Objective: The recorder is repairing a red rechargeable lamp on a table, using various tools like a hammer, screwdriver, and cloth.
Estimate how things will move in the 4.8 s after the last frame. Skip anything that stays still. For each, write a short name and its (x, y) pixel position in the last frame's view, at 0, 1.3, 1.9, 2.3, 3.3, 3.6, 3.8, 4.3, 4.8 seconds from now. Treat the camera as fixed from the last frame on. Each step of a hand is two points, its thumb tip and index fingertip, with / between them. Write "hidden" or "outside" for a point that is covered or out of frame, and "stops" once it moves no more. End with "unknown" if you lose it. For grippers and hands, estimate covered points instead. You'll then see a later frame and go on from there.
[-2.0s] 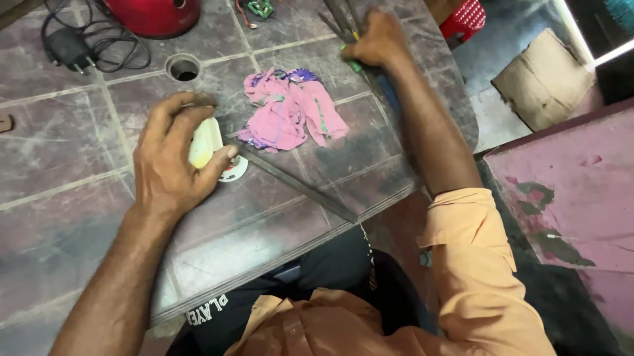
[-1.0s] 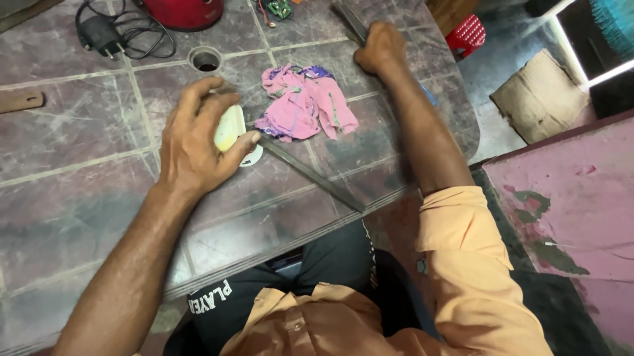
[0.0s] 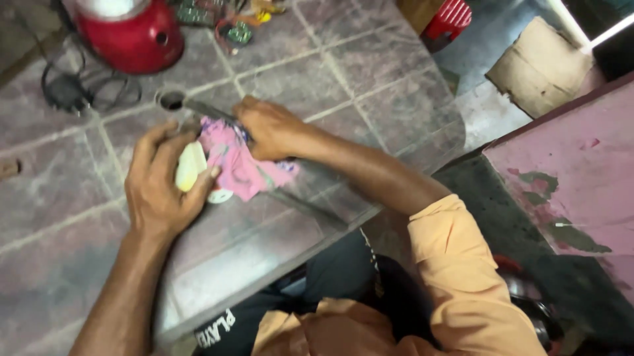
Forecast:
pink patterned cloth: (238, 163) (311, 108) (333, 19) (358, 91) (228, 77) stops
bunch of screwdrivers and file: (236, 124) (275, 127) (275, 127) (275, 127) (259, 128) (260, 130) (253, 134) (342, 59) (341, 71)
right hand: (250, 137)/(240, 115) (317, 132)/(297, 120) (348, 39)/(331, 26) (359, 111)/(354, 105) (260, 139)/(259, 106) (263, 145)/(263, 117) (270, 141)/(263, 120) (338, 75)/(345, 51) (336, 86)/(351, 68)

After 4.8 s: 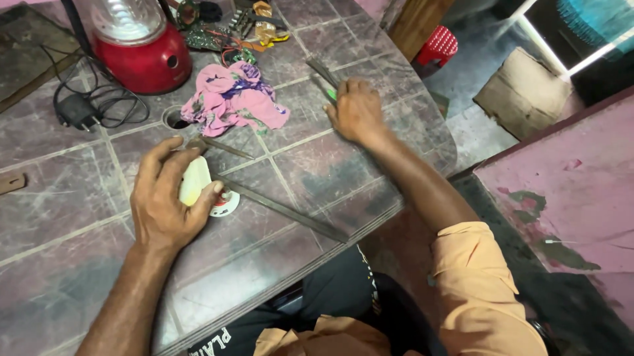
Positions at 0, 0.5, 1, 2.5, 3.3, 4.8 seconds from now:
pink patterned cloth: (234, 98) (234, 98) (201, 100) (341, 35) (338, 70) (271, 115)
bunch of screwdrivers and file: (337, 94) (337, 100) (349, 116) stops
cream plastic mounting box: (194, 181) (196, 181) (183, 181) (189, 181) (188, 180) (134, 175)
left hand: (221, 183)/(194, 149) (222, 184)/(196, 151) (211, 182)/(184, 149) (217, 183)/(190, 152) (216, 186)/(189, 151) (52, 179)/(115, 139)
right hand: (332, 108)/(346, 91) (319, 120)/(337, 81) (208, 124)/(203, 88) (346, 49)/(343, 31) (352, 67)/(342, 60) (233, 190)/(212, 169)

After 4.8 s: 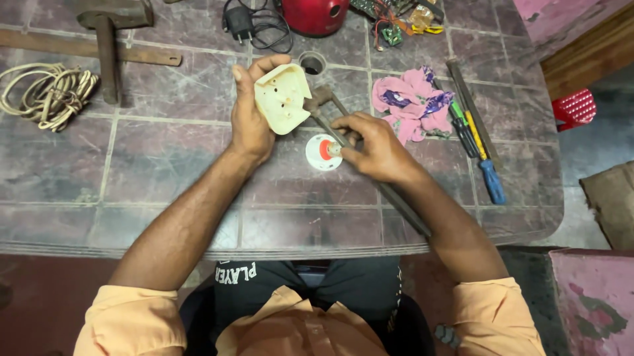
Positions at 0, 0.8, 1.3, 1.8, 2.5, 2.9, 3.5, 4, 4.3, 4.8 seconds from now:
pink patterned cloth: (413, 103) (403, 116) (418, 103) (423, 124) (437, 130) (419, 129) (432, 116) (432, 116) (432, 116) (470, 120)
cream plastic mounting box: (283, 98) (300, 117) (313, 110) (310, 110) (309, 96) (296, 93) (297, 86) (291, 89) (300, 96) (302, 98)
claw hammer with thin metal handle: (362, 158) (362, 158) (362, 158) (362, 158) (362, 158) (362, 158) (362, 158) (363, 153) (387, 124) (418, 121)
left hand: (233, 70)/(285, 61) (292, 118)/(296, 89) (319, 117)/(300, 83) (311, 117)/(299, 77) (278, 56)/(318, 51) (253, 48)/(313, 51) (268, 61)/(308, 47) (264, 64)/(296, 51) (277, 71)/(306, 62) (280, 71)/(308, 64)
right hand: (340, 152)/(334, 125) (399, 110)/(420, 81) (421, 105)/(435, 89) (417, 127)/(435, 96) (369, 128)/(369, 125) (414, 119)/(415, 115) (352, 166)/(355, 130) (361, 161)/(353, 126) (385, 126)/(385, 102) (413, 117)/(427, 97)

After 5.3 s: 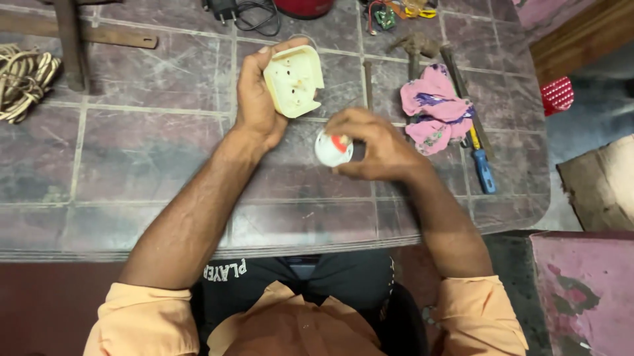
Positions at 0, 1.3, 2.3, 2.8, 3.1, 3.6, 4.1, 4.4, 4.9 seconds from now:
cream plastic mounting box: (294, 81) (319, 124) (326, 132) (329, 126) (329, 127) (327, 125) (329, 129) (338, 99) (332, 102)
white bulb holder with red ring: (335, 146) (344, 102) (333, 118) (335, 117) (335, 119) (333, 122) (332, 128) (339, 116) (340, 110)
left hand: (263, 50)/(303, 40) (312, 164)/(319, 70) (326, 161)/(331, 76) (333, 143)/(330, 98) (329, 144)/(331, 81) (331, 142)/(329, 99) (332, 156)/(331, 101) (337, 134)/(338, 90) (341, 134)/(340, 81)
right hand: (338, 175)/(321, 140) (339, 129)/(352, 84) (343, 146)/(356, 74) (341, 147)/(353, 74) (344, 151)/(352, 82) (345, 141)/(348, 84) (337, 161)/(344, 85) (340, 139)/(354, 79) (349, 129)/(352, 86)

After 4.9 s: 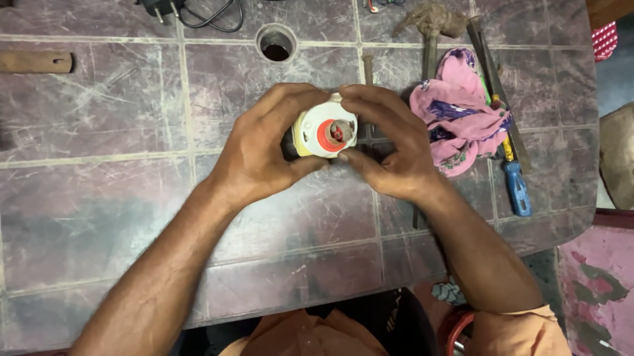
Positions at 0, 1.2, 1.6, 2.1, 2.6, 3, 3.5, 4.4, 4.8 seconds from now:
white bulb holder with red ring: (329, 130) (328, 130) (365, 109) (335, 128) (330, 131) stops
left hand: (331, 166)/(327, 98) (331, 155)/(323, 103) (330, 162)/(323, 89) (327, 159)/(322, 86) (330, 161)/(322, 105) stops
right hand: (342, 157)/(345, 104) (341, 156)/(340, 99) (345, 145)/(371, 80) (342, 155)/(353, 97) (335, 162)/(345, 101) (333, 159)/(343, 104) stops

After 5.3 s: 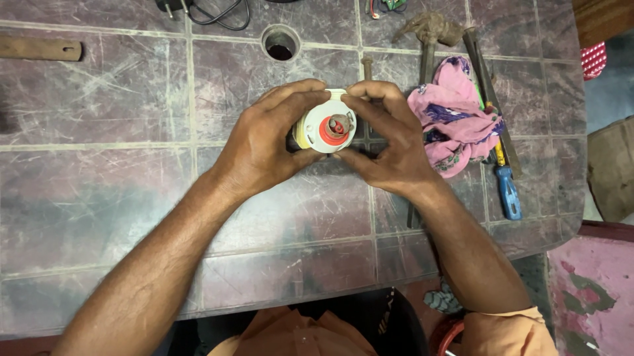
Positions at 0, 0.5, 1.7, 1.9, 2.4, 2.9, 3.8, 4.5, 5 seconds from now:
pink patterned cloth: (455, 116) (455, 116) (455, 116) (455, 116) (455, 116) (455, 116) (556, 92) (444, 108) (482, 113)
cream plastic mounting box: (319, 120) (320, 120) (307, 139) (309, 141) (309, 140) (310, 141) (312, 144) (317, 143) (320, 143)
white bulb holder with red ring: (331, 127) (331, 126) (314, 126) (315, 130) (316, 132) (317, 133) (315, 131) (319, 131) (321, 132)
left hand: (330, 154)/(326, 98) (330, 154)/(326, 97) (315, 170)/(313, 98) (317, 172)/(316, 105) (318, 172)/(313, 109) (319, 171)/(315, 111) (318, 173)/(313, 107) (319, 171)/(317, 107) (320, 171)/(319, 107)
right hand: (334, 155)/(343, 100) (333, 153)/(344, 99) (320, 155)/(320, 107) (318, 164)/(322, 105) (322, 165)/(327, 120) (321, 165)/(327, 122) (597, 80)/(609, 76) (439, 108)/(447, 84) (414, 106)/(403, 95)

